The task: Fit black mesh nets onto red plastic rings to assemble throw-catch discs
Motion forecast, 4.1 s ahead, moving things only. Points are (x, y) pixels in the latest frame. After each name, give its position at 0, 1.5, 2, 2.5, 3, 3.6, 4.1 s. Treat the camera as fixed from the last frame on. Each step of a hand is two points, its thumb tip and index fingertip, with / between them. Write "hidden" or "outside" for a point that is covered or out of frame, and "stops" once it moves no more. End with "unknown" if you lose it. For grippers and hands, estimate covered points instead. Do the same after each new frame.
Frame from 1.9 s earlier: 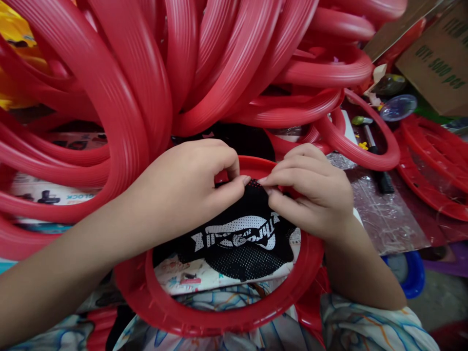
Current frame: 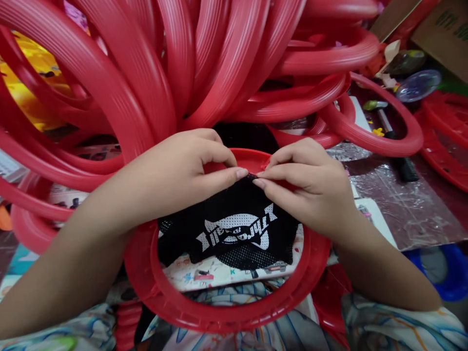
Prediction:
red plastic ring frame: (227, 240) (223, 239) (216, 244) (220, 248) (221, 249) (222, 251) (224, 232)
black mesh net with white logo: (231, 226) (226, 222) (224, 225) (225, 231) (227, 230) (227, 231) (222, 219)
left hand: (247, 172)/(237, 180) (240, 165)/(225, 176) (225, 183)/(215, 177) (253, 176)/(255, 178) (248, 177)/(241, 184) (250, 181)/(240, 186) (236, 152)/(220, 160)
right hand: (259, 178)/(258, 178) (260, 188)/(276, 178) (264, 186)/(262, 187) (262, 183)/(264, 190) (267, 183)/(273, 192) (265, 184)/(269, 191) (273, 182)/(281, 185)

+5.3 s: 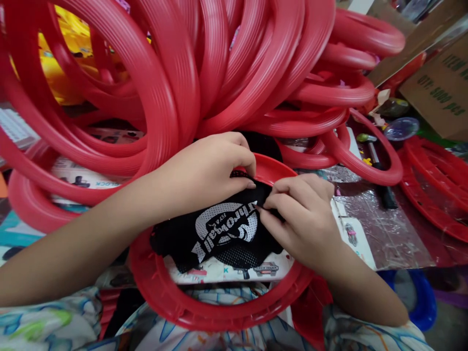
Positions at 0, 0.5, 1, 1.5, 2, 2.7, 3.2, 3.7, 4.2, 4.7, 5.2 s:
red plastic ring frame: (223, 241) (221, 241) (222, 240) (222, 242) (224, 242) (225, 241) (225, 245) (227, 247) (217, 236) (208, 233) (221, 243)
black mesh net with white logo: (222, 225) (223, 225) (223, 226) (223, 227) (225, 226) (229, 226) (229, 226) (231, 229) (221, 222) (215, 218) (224, 228)
left hand: (253, 178)/(252, 179) (258, 173)/(251, 178) (258, 173)/(250, 176) (255, 173)/(249, 176) (253, 173)/(248, 177) (253, 175)/(247, 179) (256, 183)/(270, 169) (252, 196)/(271, 195) (242, 149)/(242, 146) (218, 134)/(229, 128) (257, 160)/(246, 153)
right hand: (263, 201)/(268, 210) (265, 204)/(274, 199) (278, 189)/(267, 186) (279, 190)/(266, 182) (282, 188)/(272, 179) (286, 185)/(283, 170) (288, 186)/(280, 172) (294, 192)/(283, 177) (292, 191)/(296, 193) (270, 200)/(286, 193) (270, 199)/(279, 205)

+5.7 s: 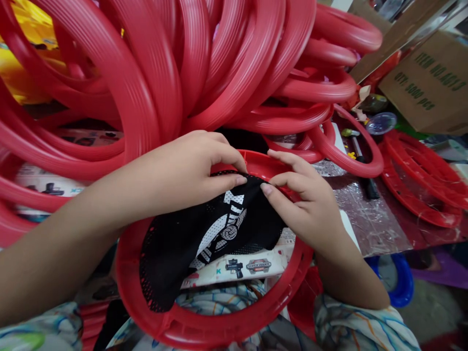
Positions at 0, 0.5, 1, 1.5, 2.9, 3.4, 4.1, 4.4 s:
red plastic ring frame: (215, 249) (223, 245) (223, 247) (223, 247) (226, 246) (223, 247) (207, 249) (204, 245)
black mesh net with white logo: (213, 232) (219, 230) (218, 231) (218, 233) (221, 232) (218, 233) (202, 237) (197, 236)
left hand: (247, 176)/(249, 178) (255, 174)/(239, 181) (255, 172)/(236, 183) (253, 173)/(235, 183) (252, 173)/(233, 182) (249, 178)/(233, 176) (234, 176)/(231, 174) (231, 175)/(227, 171)
right hand: (264, 184)/(264, 189) (273, 181)/(276, 196) (273, 179)/(274, 194) (270, 182)/(276, 198) (277, 180)/(285, 193) (273, 184)/(278, 193) (257, 204)/(270, 204) (254, 204)/(264, 201)

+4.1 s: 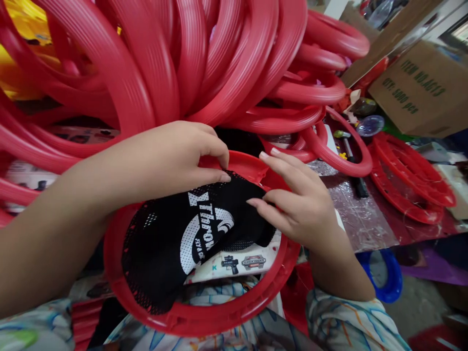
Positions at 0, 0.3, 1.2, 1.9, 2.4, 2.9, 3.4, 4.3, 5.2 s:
left hand: (229, 172)/(226, 171) (226, 172)/(222, 168) (240, 170)/(236, 175) (248, 173)/(234, 154) (245, 170)/(231, 155) (241, 170)/(228, 158) (252, 173)/(234, 158) (245, 173)/(241, 177) (243, 174)/(241, 179)
right hand: (252, 200)/(264, 200) (249, 200)/(258, 197) (265, 182)/(271, 196) (265, 179)/(270, 194) (264, 180)/(269, 195) (258, 181)/(264, 193) (263, 181)/(268, 194) stops

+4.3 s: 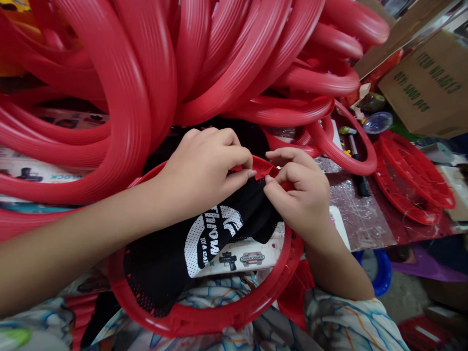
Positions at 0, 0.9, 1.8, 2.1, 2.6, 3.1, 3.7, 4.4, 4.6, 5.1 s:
red plastic ring frame: (206, 245) (205, 245) (204, 245) (204, 245) (202, 246) (203, 246) (194, 235) (190, 234) (190, 240) (196, 240)
black mesh net with white logo: (202, 237) (202, 237) (201, 238) (200, 239) (199, 239) (200, 239) (191, 230) (185, 234) (183, 236) (189, 237)
left hand: (249, 169)/(243, 173) (246, 169)/(244, 174) (246, 168)/(252, 169) (250, 177)/(248, 176) (250, 173)/(247, 177) (248, 170)/(241, 173) (235, 161)/(231, 164) (220, 191)/(226, 157) (236, 175)/(241, 168) (239, 163)/(231, 169)
right hand: (269, 175)/(275, 190) (268, 178)/(275, 192) (267, 179)/(272, 191) (265, 181)/(269, 191) (255, 181)/(257, 184) (260, 178)/(262, 185) (259, 190)/(275, 193) (259, 199)/(264, 215) (255, 194)/(264, 214) (260, 185)/(260, 200)

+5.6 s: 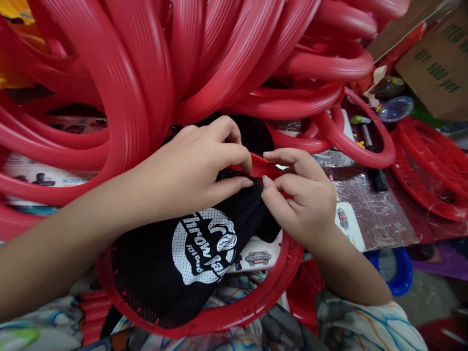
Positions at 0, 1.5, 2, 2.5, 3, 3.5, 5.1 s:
red plastic ring frame: (200, 243) (202, 242) (202, 242) (199, 244) (200, 246) (201, 246) (193, 236)
left hand: (249, 176)/(247, 173) (241, 173)/(244, 178) (244, 174)/(244, 177) (244, 174)/(242, 178) (246, 173)/(240, 175) (246, 174)/(240, 178) (211, 170)/(221, 141)
right hand: (266, 179)/(266, 196) (269, 178)/(273, 199) (253, 187)/(258, 181) (259, 179)/(259, 185) (259, 177)/(262, 184) (258, 179)/(260, 186) (259, 198)/(263, 205)

